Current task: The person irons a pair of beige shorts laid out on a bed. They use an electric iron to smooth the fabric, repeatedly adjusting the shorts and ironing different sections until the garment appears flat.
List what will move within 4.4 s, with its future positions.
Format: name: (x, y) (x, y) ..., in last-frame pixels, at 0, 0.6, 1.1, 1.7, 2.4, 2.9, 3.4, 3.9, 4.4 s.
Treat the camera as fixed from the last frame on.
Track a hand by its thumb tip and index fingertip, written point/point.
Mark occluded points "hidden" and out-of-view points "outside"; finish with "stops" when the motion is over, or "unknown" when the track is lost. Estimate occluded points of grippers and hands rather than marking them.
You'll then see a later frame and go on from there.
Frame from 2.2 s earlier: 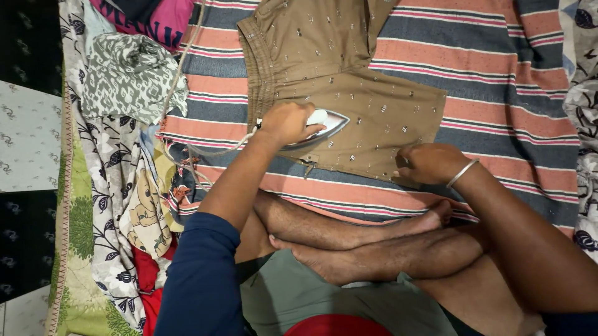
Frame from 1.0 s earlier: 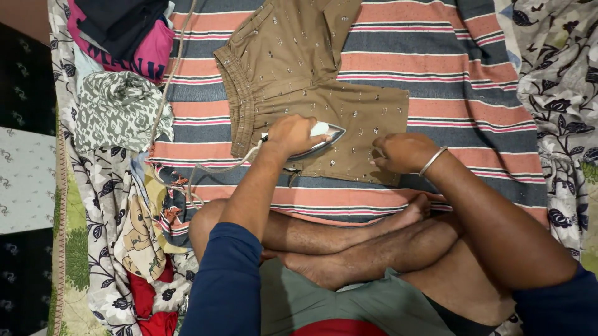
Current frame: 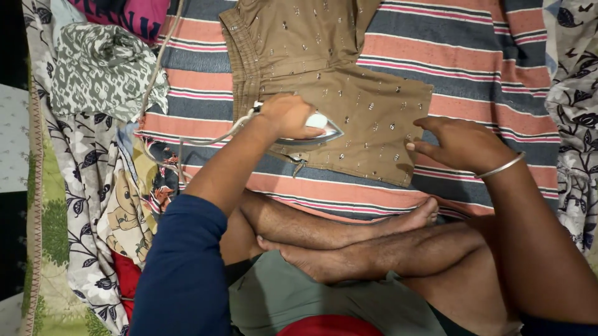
white and silver electric iron: (301, 126) (333, 141) (393, 159) (353, 155) (350, 175) (334, 227) (324, 251) (329, 215) (309, 167)
left hand: (322, 136)/(311, 119) (359, 156)/(343, 141) (423, 176)/(404, 160) (385, 155)/(364, 144) (387, 171)/(359, 151) (376, 234)/(342, 202) (372, 262)/(334, 225) (370, 218)/(338, 189) (345, 166)/(321, 143)
right hand: (411, 149)/(420, 123) (429, 137)/(433, 109) (440, 128)/(449, 103) (444, 141)/(451, 118) (305, 331)/(319, 318) outside/(313, 326) outside outside (333, 309)/(338, 301)

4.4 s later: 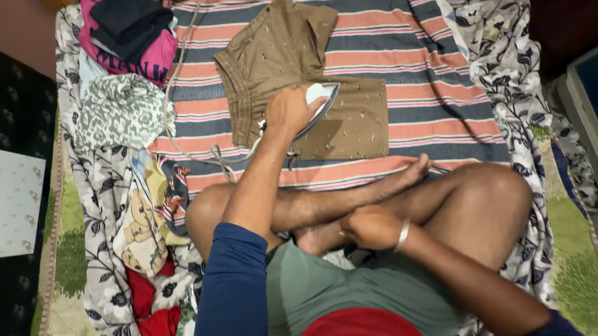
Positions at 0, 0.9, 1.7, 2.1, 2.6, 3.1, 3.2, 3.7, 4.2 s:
white and silver electric iron: (302, 111) (332, 85) (325, 111) (361, 98) (351, 108) (317, 100) (326, 99) (349, 88) (339, 115)
left hand: (328, 99)/(308, 94) (356, 74)/(342, 72) (347, 112)/(333, 107) (386, 97)/(371, 93) (376, 103)/(359, 101) (325, 76)/(312, 85) (338, 80)/(325, 86) (367, 75)/(352, 75) (358, 118)/(349, 111)
right hand: (346, 236)/(349, 232) (372, 131)/(372, 122) (378, 135)/(375, 125) (380, 131)/(378, 122) (380, 136)/(382, 127) (382, 139)/(380, 128) (382, 136)/(379, 126) (383, 134)/(380, 124) (381, 140)/(382, 131)

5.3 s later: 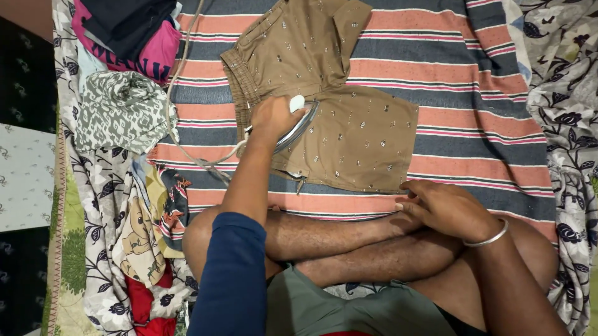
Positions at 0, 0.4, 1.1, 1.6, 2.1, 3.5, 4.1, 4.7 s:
white and silver electric iron: (287, 124) (295, 135) (338, 150) (358, 159) (307, 153) (315, 155) (306, 132) (342, 147)
left hand: (305, 113)/(288, 107) (315, 137)/(309, 125) (362, 163)/(352, 149) (381, 172)/(370, 157) (331, 154)/(321, 138) (335, 158)/(324, 142) (327, 117)/(311, 114) (366, 145)/(350, 135)

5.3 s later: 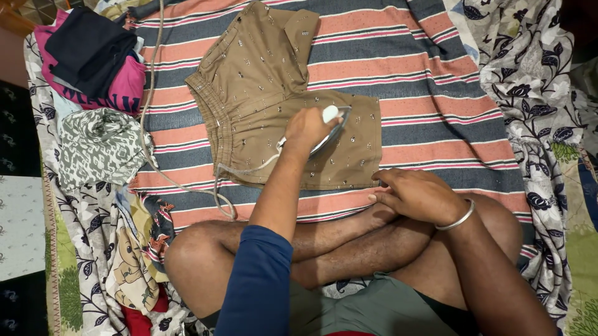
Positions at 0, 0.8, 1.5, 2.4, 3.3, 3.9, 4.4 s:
white and silver electric iron: (318, 132) (337, 129) (340, 151) (282, 154) (308, 142) (270, 148) (305, 126)
left hand: (340, 120)/(324, 117) (359, 118)/(341, 115) (361, 156)/(350, 143) (305, 146)/(290, 137) (329, 136)/(315, 127) (289, 134)/(278, 125) (324, 116)/(312, 110)

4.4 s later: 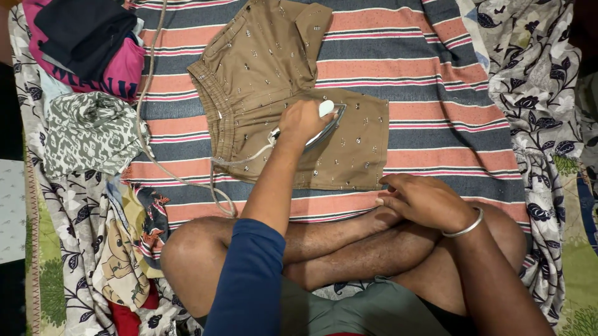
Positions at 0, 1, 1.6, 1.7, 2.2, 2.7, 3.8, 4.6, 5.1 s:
white and silver electric iron: (313, 126) (319, 155) (351, 148) (346, 149) (288, 154) (286, 144) (315, 136) (350, 127) (345, 136)
left hand: (334, 117)/(321, 110) (342, 160)/(330, 146) (374, 155)/(363, 143) (368, 157)/(357, 145) (310, 154)/(298, 138) (305, 133)/(292, 126) (337, 133)/(323, 125) (374, 122)/(360, 116) (371, 136)/(352, 130)

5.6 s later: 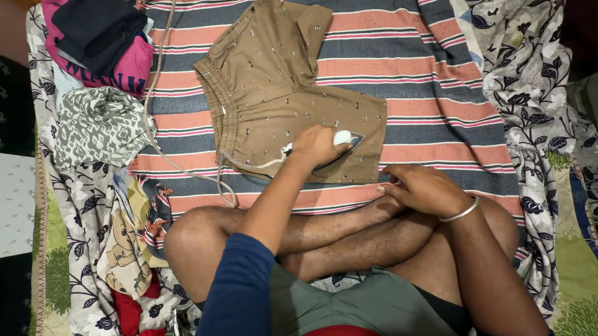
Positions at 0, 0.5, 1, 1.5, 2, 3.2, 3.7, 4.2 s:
white and silver electric iron: (326, 148) (275, 138) (301, 136) (325, 125) (335, 115) (297, 147) (281, 148) (317, 147)
left hand: (349, 147)/(335, 138) (292, 122)/(279, 120) (321, 132)/(310, 123) (347, 117)/(332, 112) (358, 112)/(345, 107) (320, 144)/(303, 135) (299, 149)/(290, 136) (338, 157)/(334, 143)

